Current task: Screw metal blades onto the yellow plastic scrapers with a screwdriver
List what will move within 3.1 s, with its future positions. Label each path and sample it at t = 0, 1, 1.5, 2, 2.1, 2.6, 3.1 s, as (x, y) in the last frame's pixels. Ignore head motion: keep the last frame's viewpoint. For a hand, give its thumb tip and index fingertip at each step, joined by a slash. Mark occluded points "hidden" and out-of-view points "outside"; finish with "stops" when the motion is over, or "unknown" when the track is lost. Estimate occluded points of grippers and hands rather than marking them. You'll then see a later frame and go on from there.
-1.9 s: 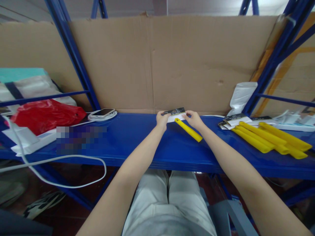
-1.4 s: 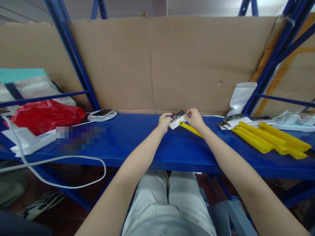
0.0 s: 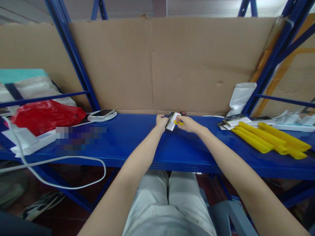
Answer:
yellow plastic scraper: (180, 123) (210, 115) (251, 122) (264, 131) stops
black and white card sleeve: (172, 121) (202, 102) (239, 113) (233, 116) (235, 116) (247, 116) (247, 116)
left hand: (169, 120)/(165, 114) (169, 119)/(166, 114) (170, 121)/(168, 115) (171, 122)/(172, 118) (171, 123)/(172, 119) (132, 116)/(125, 109) (119, 120)/(109, 116)
right hand: (179, 125)/(176, 124) (204, 111)/(200, 108) (241, 119)/(240, 119) (234, 115)/(234, 114) (228, 115)/(225, 113) (222, 117)/(218, 117) (221, 118)/(218, 117)

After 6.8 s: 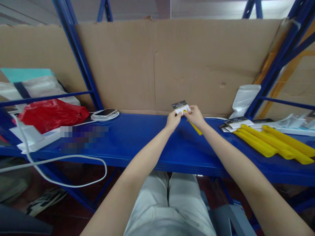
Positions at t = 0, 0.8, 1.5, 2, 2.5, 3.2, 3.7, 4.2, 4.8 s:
yellow plastic scraper: (194, 125) (184, 128) (167, 124) (169, 126) (169, 126) (170, 127) stops
black and white card sleeve: (181, 108) (178, 116) (196, 115) (202, 118) (200, 118) (201, 117) (205, 119) (201, 118) (201, 118)
left hand: (182, 112)/(184, 109) (175, 113)/(178, 114) (163, 117)/(162, 115) (166, 119)/(165, 116) (166, 120)/(166, 117) (167, 120)/(167, 117) (168, 120)/(168, 117) (169, 120)/(165, 115) (174, 121)/(171, 115)
right hand: (183, 113)/(187, 108) (185, 119)/(186, 120) (204, 115)/(204, 115) (205, 118)/(206, 116) (205, 114)/(205, 113) (208, 118)/(209, 114) (195, 120)/(194, 119) (194, 119)/(195, 117) (184, 118)/(183, 113)

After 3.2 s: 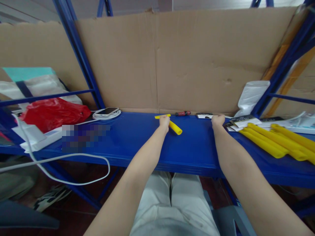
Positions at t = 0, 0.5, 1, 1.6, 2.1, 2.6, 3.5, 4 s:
red and black screwdriver: (182, 113) (182, 113) (182, 113) (182, 113) (182, 114) (184, 116) (194, 115) (202, 112)
left hand: (169, 119)/(169, 116) (170, 119)/(170, 116) (172, 119)/(167, 114) (176, 120)/(174, 114) (172, 118)/(177, 118) (170, 118)/(177, 119) stops
right hand: (211, 117)/(213, 112) (198, 119)/(197, 117) (197, 118)/(198, 115) (187, 117)/(186, 112) (184, 118)/(186, 111) (188, 120)/(190, 120) (201, 109)/(202, 113) (212, 104)/(212, 106)

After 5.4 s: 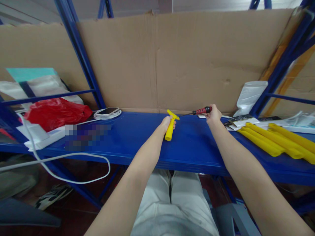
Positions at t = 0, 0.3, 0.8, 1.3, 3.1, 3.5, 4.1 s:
red and black screwdriver: (200, 111) (200, 111) (200, 111) (198, 108) hidden (195, 110) (194, 110)

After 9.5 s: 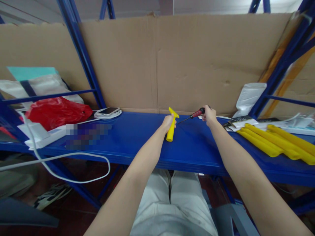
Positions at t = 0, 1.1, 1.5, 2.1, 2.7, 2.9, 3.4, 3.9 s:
left hand: (172, 114)/(176, 116) (176, 114)/(180, 117) (177, 114)/(181, 117) (175, 114)/(179, 117) (176, 115)/(181, 117) stops

